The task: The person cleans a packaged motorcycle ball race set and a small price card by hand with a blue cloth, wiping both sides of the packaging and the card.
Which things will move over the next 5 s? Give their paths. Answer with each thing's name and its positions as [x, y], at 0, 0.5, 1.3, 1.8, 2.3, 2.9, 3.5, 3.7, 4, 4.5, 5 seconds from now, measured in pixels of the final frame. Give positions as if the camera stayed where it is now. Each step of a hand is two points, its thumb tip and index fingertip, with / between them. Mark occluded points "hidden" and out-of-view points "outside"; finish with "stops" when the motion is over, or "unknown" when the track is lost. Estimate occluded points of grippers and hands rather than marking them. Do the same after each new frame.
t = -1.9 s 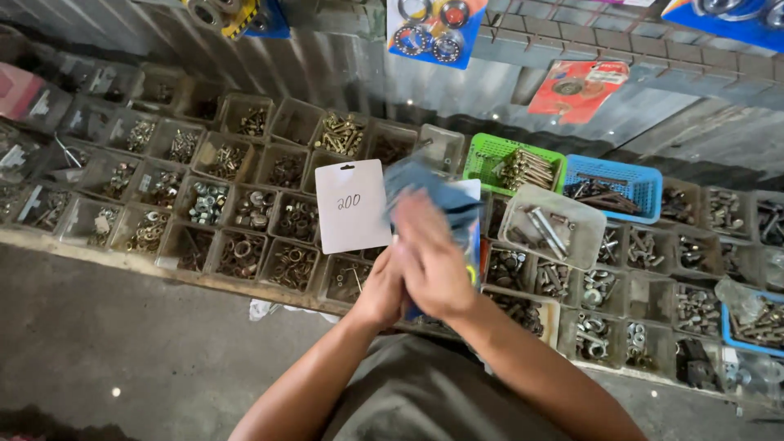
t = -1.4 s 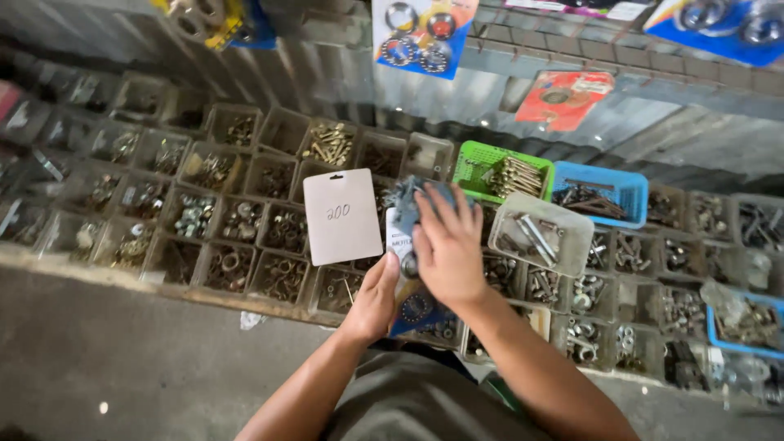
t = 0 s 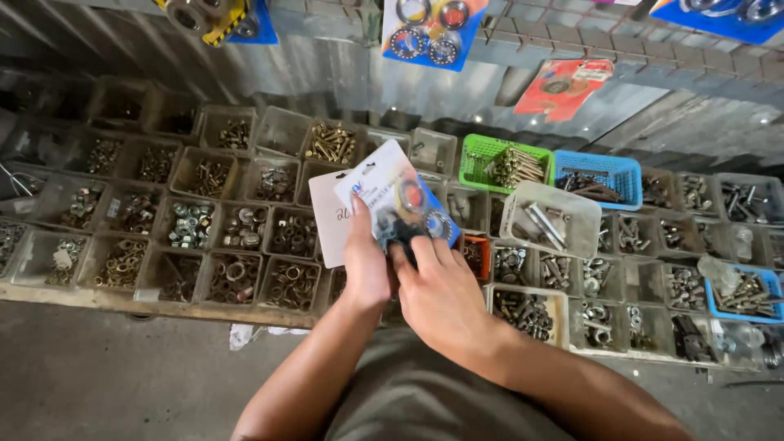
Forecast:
motorcycle ball race blister pack: [394, 206] [360, 192] [382, 195] [394, 206] [422, 224] [439, 238] [424, 220] [426, 219] [403, 192] [392, 189] [393, 190]
blue cloth: [399, 233] [395, 244] [433, 232] [457, 194] [468, 191] [455, 216] [410, 240] [416, 240] [406, 259] [436, 248] [462, 220]
left hand: [358, 190]/[369, 184] [316, 187]/[327, 167] [317, 181]/[365, 156] [336, 185]/[391, 170] [379, 193]/[420, 181] [402, 200]/[437, 202] [378, 173]/[421, 183] [385, 173]/[423, 182] [349, 160]/[399, 155] [326, 150]/[384, 146] [327, 153]/[387, 146]
right hand: [403, 274]/[397, 247] [401, 279]/[389, 253] [441, 258]/[431, 236] [470, 217]/[456, 197] [481, 208]/[466, 190] [463, 230]/[449, 213] [418, 264]/[397, 247] [422, 263]/[412, 243] [413, 285]/[398, 266] [438, 270]/[427, 245] [468, 231]/[454, 212]

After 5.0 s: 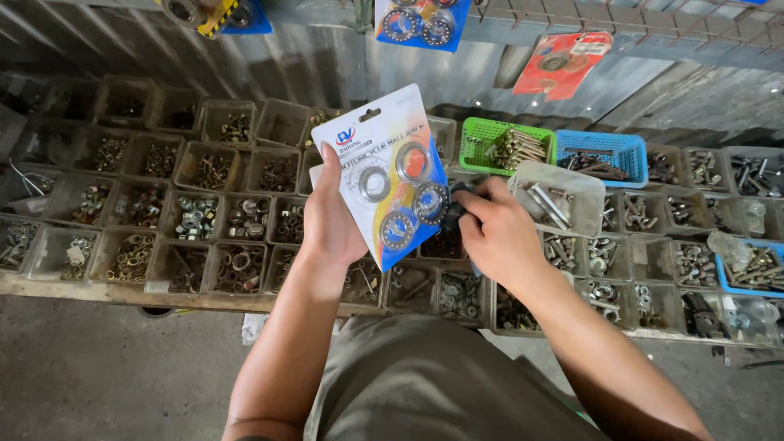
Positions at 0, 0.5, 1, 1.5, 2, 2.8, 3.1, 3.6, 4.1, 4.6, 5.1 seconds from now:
motorcycle ball race blister pack: [387, 174] [408, 187] [452, 210] [506, 235] [491, 218] [451, 187] [476, 218] [480, 214] [509, 227] [514, 227] [495, 203]
blue cloth: [461, 203] [464, 194] [482, 177] [517, 204] [474, 206] [419, 203] [490, 168] [498, 214] [532, 163] [542, 169] [517, 178]
left hand: [320, 139]/[380, 130] [356, 149]/[407, 147] [406, 175]/[445, 176] [470, 190]/[493, 194] [434, 165]/[480, 180] [380, 131]/[439, 158] [425, 161]/[478, 171] [442, 173]/[461, 175] [481, 184]/[498, 181] [482, 175]/[519, 191] [444, 161]/[495, 166]
right hand: [467, 215]/[453, 196] [470, 206]/[453, 193] [468, 199]/[491, 170] [518, 217]/[523, 202] [467, 234]/[461, 214] [413, 252]/[411, 213] [484, 205]/[497, 165] [490, 261]/[503, 219] [513, 204]/[526, 161] [524, 211]/[539, 169] [500, 230]/[510, 184]

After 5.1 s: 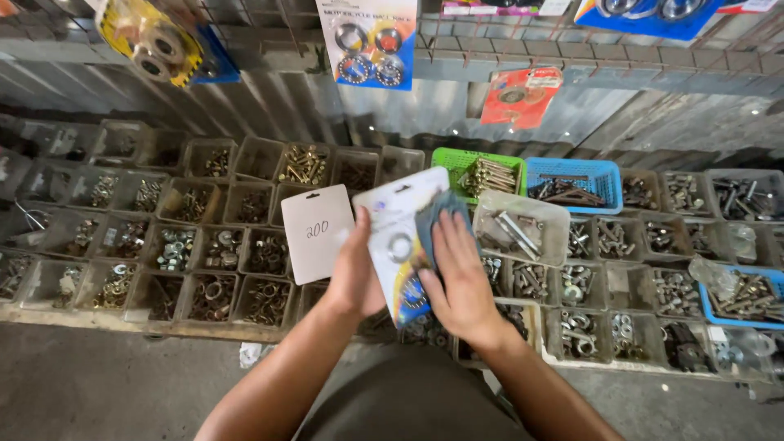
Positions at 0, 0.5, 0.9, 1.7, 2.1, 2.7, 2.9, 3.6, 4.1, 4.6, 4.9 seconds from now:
motorcycle ball race blister pack: [414, 246] [411, 256] [402, 261] [419, 307] [382, 314] [321, 302] [304, 290] [361, 305] [449, 257] [491, 276] [486, 275]
blue cloth: [439, 220] [432, 218] [414, 256] [398, 281] [373, 284] [308, 276] [276, 297] [370, 280] [435, 291] [488, 273] [499, 265]
left hand: [361, 209]/[415, 211] [362, 216]/[414, 216] [346, 226]/[395, 221] [372, 273]/[410, 269] [334, 280]/[372, 278] [269, 250]/[317, 259] [247, 250]/[291, 265] [318, 264]/[369, 261] [395, 224]/[440, 218] [438, 230]/[480, 242] [437, 221]/[490, 239]
right hand: [424, 271]/[433, 227] [416, 273]/[429, 224] [396, 317]/[403, 265] [398, 332]/[391, 299] [368, 304]/[377, 267] [297, 310]/[307, 270] [257, 346]/[269, 301] [356, 315]/[374, 276] [425, 343]/[432, 303] [469, 328]/[478, 282] [488, 307]/[495, 266]

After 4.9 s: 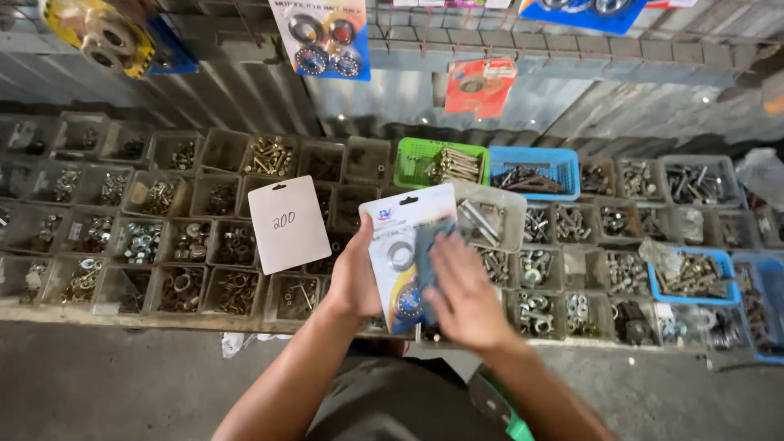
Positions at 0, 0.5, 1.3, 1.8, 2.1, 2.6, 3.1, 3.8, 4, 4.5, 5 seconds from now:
motorcycle ball race blister pack: [415, 257] [363, 225] [465, 255] [543, 276] [558, 286] [497, 258] [437, 255] [474, 235] [491, 255] [484, 242] [480, 232]
blue cloth: [432, 247] [348, 236] [490, 240] [550, 274] [552, 262] [505, 238] [457, 225] [487, 252] [487, 240] [504, 256] [471, 283]
left hand: [363, 205]/[420, 221] [307, 170]/[354, 189] [423, 204]/[466, 216] [494, 230]/[527, 235] [513, 234]/[542, 245] [461, 197]/[503, 214] [407, 211]/[438, 213] [434, 195]/[468, 192] [457, 215]/[481, 213] [442, 203]/[475, 208] [434, 186]/[469, 193]
right hand: [423, 289]/[428, 248] [340, 287]/[342, 243] [485, 264]/[499, 229] [536, 321]/[541, 283] [532, 296]/[551, 253] [488, 251]/[520, 212] [451, 229]/[479, 196] [477, 269]/[494, 229] [477, 255]/[494, 214] [499, 276]/[504, 233] [460, 317]/[463, 271]

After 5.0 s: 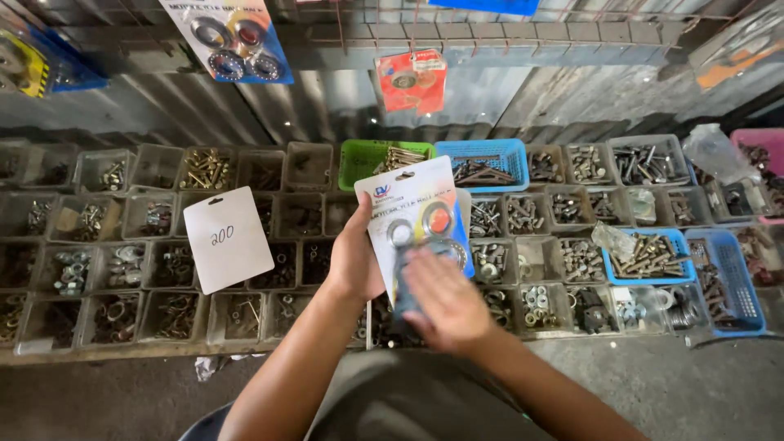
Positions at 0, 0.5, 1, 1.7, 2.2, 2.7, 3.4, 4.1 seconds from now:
motorcycle ball race blister pack: [416, 230] [392, 241] [390, 254] [408, 218] [409, 225] [386, 220] [411, 227] [410, 227]
blue cloth: [412, 282] [369, 248] [392, 226] [415, 260] [418, 266] [373, 236] [432, 208] [392, 191]
left hand: [365, 187]/[404, 192] [349, 191]/[370, 210] [365, 235]/[401, 258] [367, 205]/[405, 208] [371, 221]/[401, 217] [347, 211]/[379, 205] [378, 205]/[414, 205] [371, 219]/[397, 230]
right hand: [403, 317]/[403, 270] [353, 279]/[362, 235] [389, 240]/[405, 202] [415, 302]/[410, 258] [419, 292]/[416, 250] [369, 251]/[373, 215] [429, 221]/[442, 188] [385, 205]/[385, 163]

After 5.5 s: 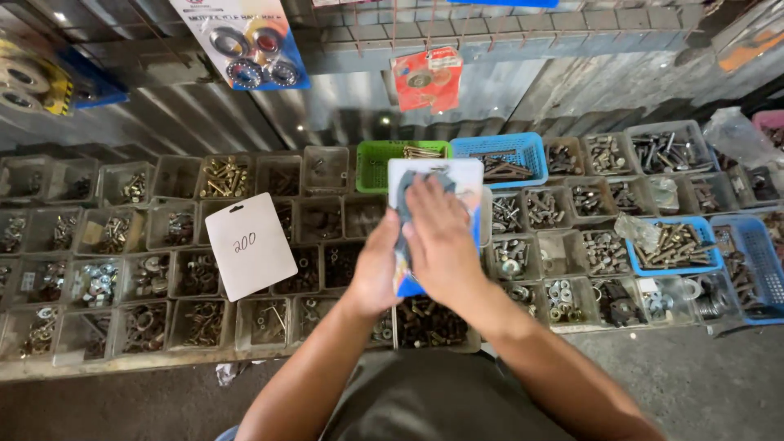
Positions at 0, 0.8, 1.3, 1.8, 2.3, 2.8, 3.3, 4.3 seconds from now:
motorcycle ball race blister pack: [436, 227] [369, 213] [281, 117] [251, 80] [269, 72] [251, 54] stops
blue cloth: [419, 194] [395, 229] [325, 125] [280, 101] [301, 96] [281, 219] [288, 267] [439, 180]
white card marked 200: [251, 246] [251, 246] [251, 246] [251, 246] [251, 246] [251, 246] [246, 259] [461, 213]
left hand: [387, 212]/[420, 210] [310, 223]/[339, 205] [199, 129]/[217, 125] [147, 76]/[173, 80] [177, 76]/[197, 103] [201, 205]/[204, 207] [219, 262]/[198, 259] [415, 183]/[429, 179]
right hand: [406, 226]/[407, 188] [404, 273]/[385, 249] [299, 118]/[309, 114] [257, 88]/[271, 86] [281, 86]/[294, 85] [268, 223]/[272, 211] [268, 266]/[279, 259] [436, 225]/[429, 183]

